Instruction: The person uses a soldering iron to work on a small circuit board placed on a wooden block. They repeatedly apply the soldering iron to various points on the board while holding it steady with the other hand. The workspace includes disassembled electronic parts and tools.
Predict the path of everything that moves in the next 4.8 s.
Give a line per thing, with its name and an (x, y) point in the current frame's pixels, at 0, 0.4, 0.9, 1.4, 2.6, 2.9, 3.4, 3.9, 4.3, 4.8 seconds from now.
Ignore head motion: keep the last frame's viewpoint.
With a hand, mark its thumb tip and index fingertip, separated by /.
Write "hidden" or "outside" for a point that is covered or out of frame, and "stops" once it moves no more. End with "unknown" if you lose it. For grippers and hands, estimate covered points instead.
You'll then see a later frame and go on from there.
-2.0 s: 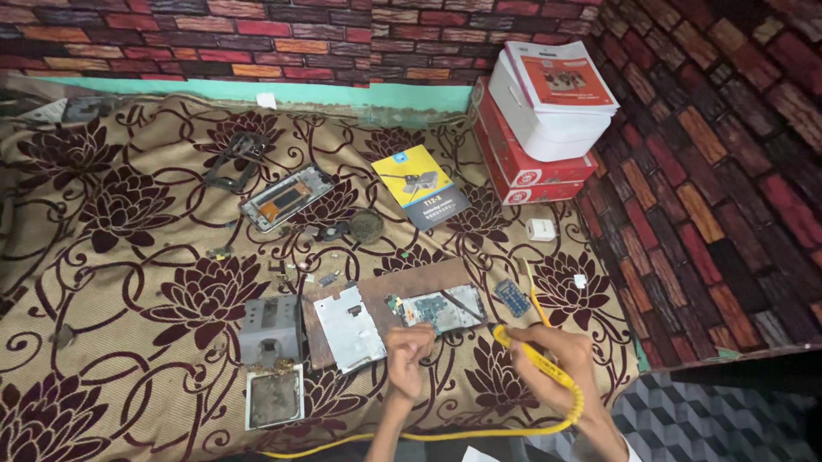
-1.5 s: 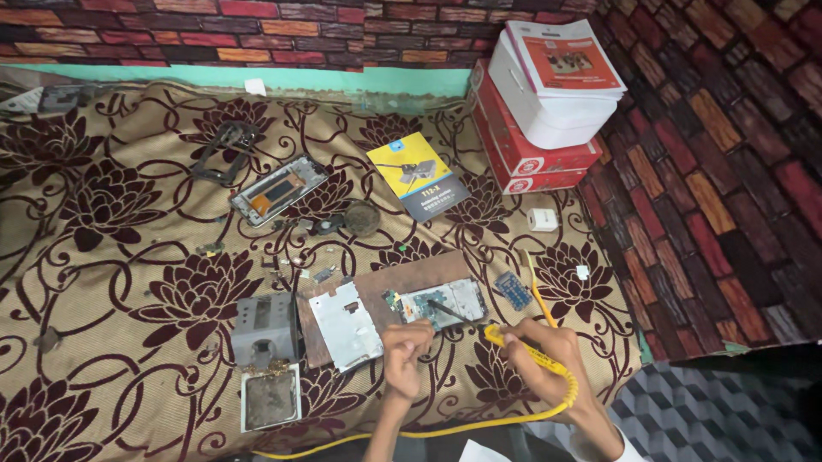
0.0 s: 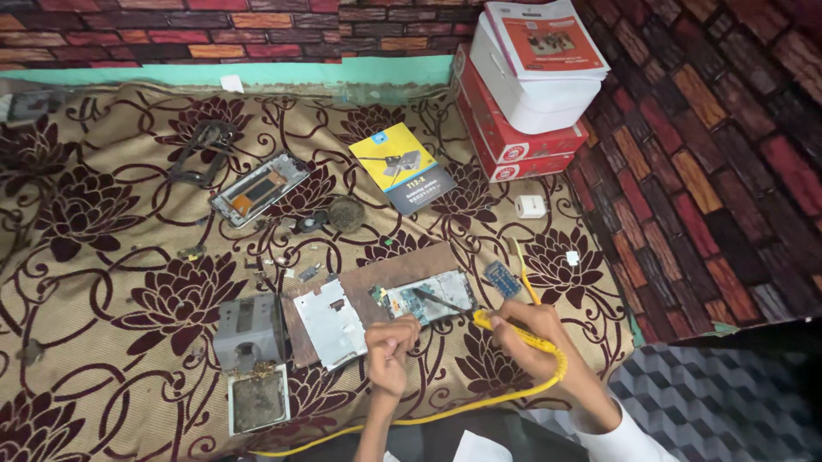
yellow soldering iron: (485, 320) (470, 328) (474, 318) (482, 292) (475, 326) (476, 336) (472, 328) (473, 340) (467, 332) (463, 331)
left hand: (393, 344)/(395, 348) (388, 344)/(389, 348) (388, 332)/(397, 331) (388, 321)/(392, 329) (393, 333)/(401, 339) (392, 332)/(396, 343) (392, 336)/(396, 343) (389, 338)/(392, 347) stops
right hand: (496, 324)/(499, 334) (478, 342)/(477, 337) (481, 325)/(480, 321) (499, 290)/(492, 295) (486, 333)/(483, 333) (488, 345)/(482, 340) (482, 334)/(480, 332) (483, 347)/(480, 345) (473, 334)/(483, 345) (464, 341)/(469, 342)

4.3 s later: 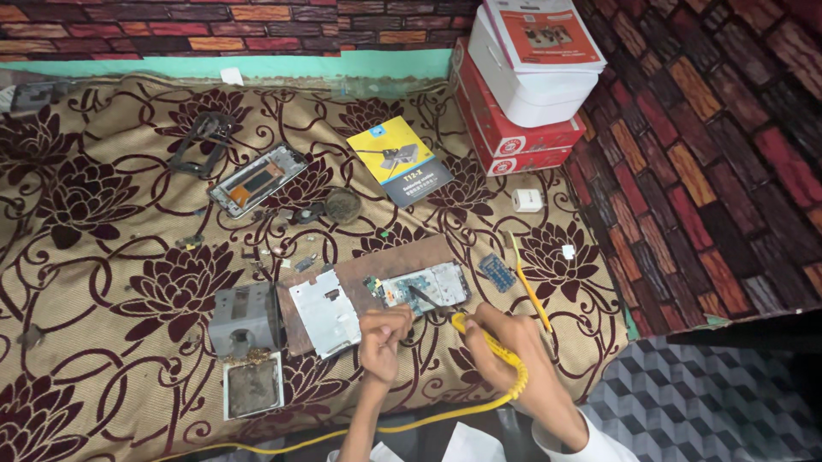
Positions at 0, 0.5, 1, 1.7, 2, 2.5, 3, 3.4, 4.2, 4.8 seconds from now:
yellow soldering iron: (462, 325) (458, 323) (471, 316) (472, 294) (469, 289) (448, 270) (450, 268) (448, 265) (453, 258) (460, 260)
right hand: (468, 326)/(478, 338) (458, 333)/(464, 334) (480, 317)/(489, 331) (483, 293)/(486, 304) (474, 288)/(480, 292) (442, 271)/(451, 263) (441, 267)/(450, 254) (442, 259)/(460, 262) (452, 246)/(461, 259) (464, 250)/(470, 259)

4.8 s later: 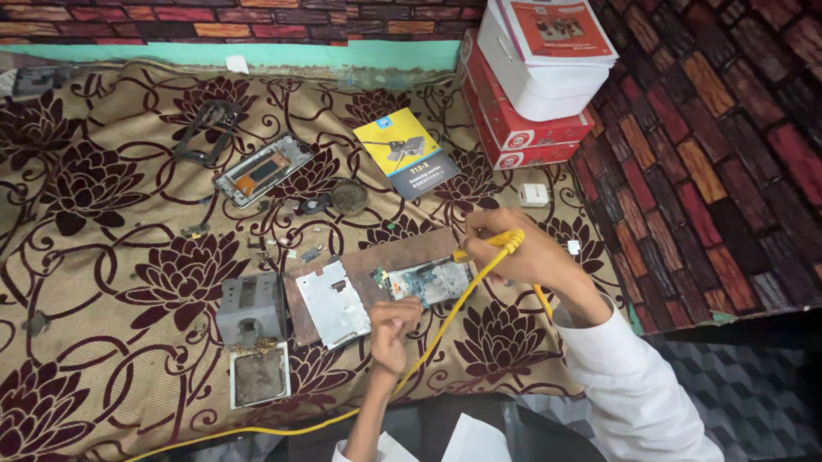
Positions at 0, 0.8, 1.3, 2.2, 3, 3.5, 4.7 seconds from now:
right hand: (469, 244)/(475, 253) (463, 250)/(477, 259) (463, 250)/(478, 256) (463, 251)/(478, 255) (455, 255)/(472, 254) (454, 246)/(472, 246) (449, 253)/(447, 236)

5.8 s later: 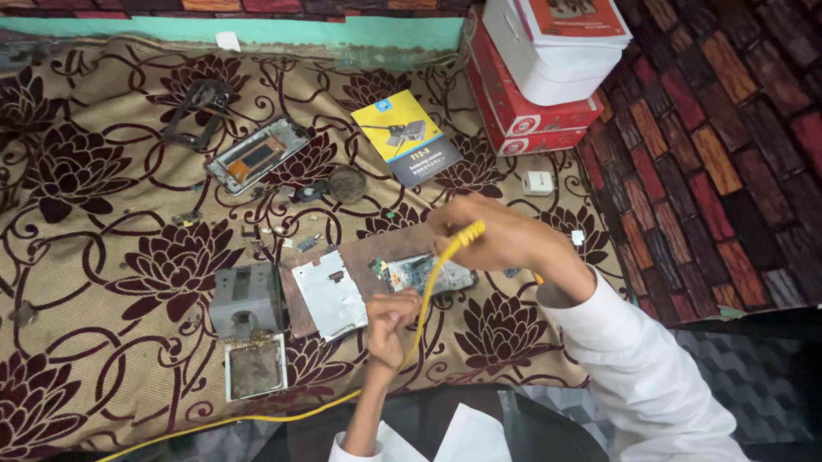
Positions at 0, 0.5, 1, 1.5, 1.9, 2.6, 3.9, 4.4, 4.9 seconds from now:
yellow soldering iron: (442, 246) (466, 247) (473, 252) (481, 257) (477, 252) (475, 253) (482, 243) (484, 249) (490, 301)
right hand: (438, 245)/(447, 242) (466, 253)/(469, 244) (478, 251)/(491, 252) (483, 253)/(496, 260) (482, 245)/(493, 254) (474, 253)/(488, 254) (482, 233)/(487, 244) (487, 251)/(497, 258) (499, 309)/(503, 304)

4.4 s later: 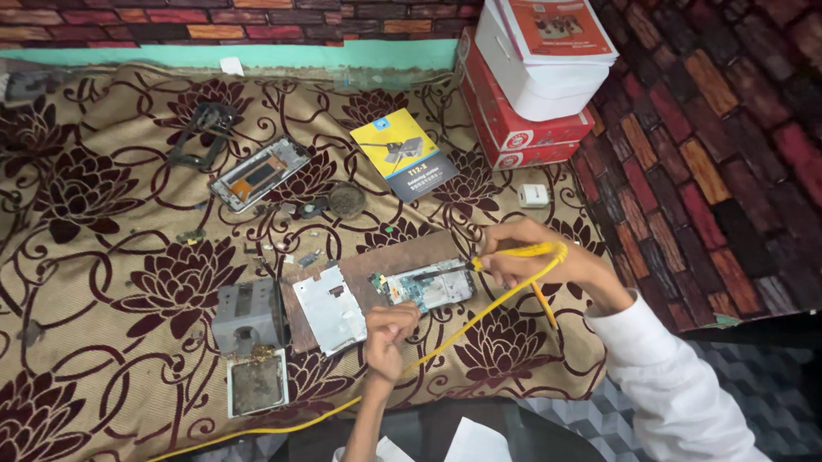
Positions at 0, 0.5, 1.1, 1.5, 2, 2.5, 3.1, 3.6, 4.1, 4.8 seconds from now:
yellow soldering iron: (483, 262) (490, 314) (472, 329) (471, 322) (453, 337) (479, 337) (479, 328) (472, 325) (462, 330) (476, 312)
right hand: (486, 263)/(496, 271) (499, 321)/(503, 316) (480, 343)/(479, 338) (475, 333)/(476, 332) (458, 369)/(460, 356) (483, 349)/(486, 347) (484, 336)/(489, 338) (477, 341)/(487, 344) (467, 355)/(474, 347) (479, 326)/(489, 327)

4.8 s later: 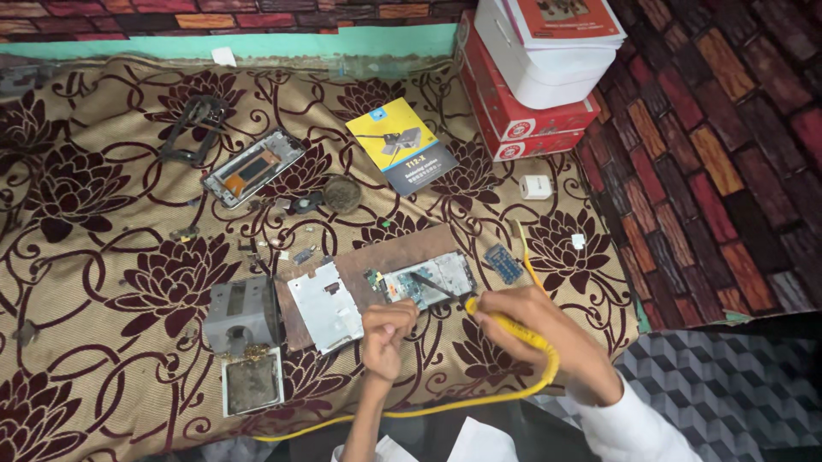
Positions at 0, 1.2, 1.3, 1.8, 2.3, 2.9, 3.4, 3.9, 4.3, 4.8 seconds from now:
yellow soldering iron: (477, 307) (477, 329) (478, 328) (481, 320) (478, 315) (478, 304) (477, 294) (460, 277) (465, 267) (466, 269)
right hand: (480, 321)/(490, 322) (483, 338)/(485, 336) (484, 338)/(484, 336) (488, 327)/(491, 334) (481, 324)/(491, 332) (482, 305)/(491, 319) (478, 291)/(496, 303) (453, 282)/(454, 263) (462, 267)/(479, 266) (466, 265)/(481, 267)

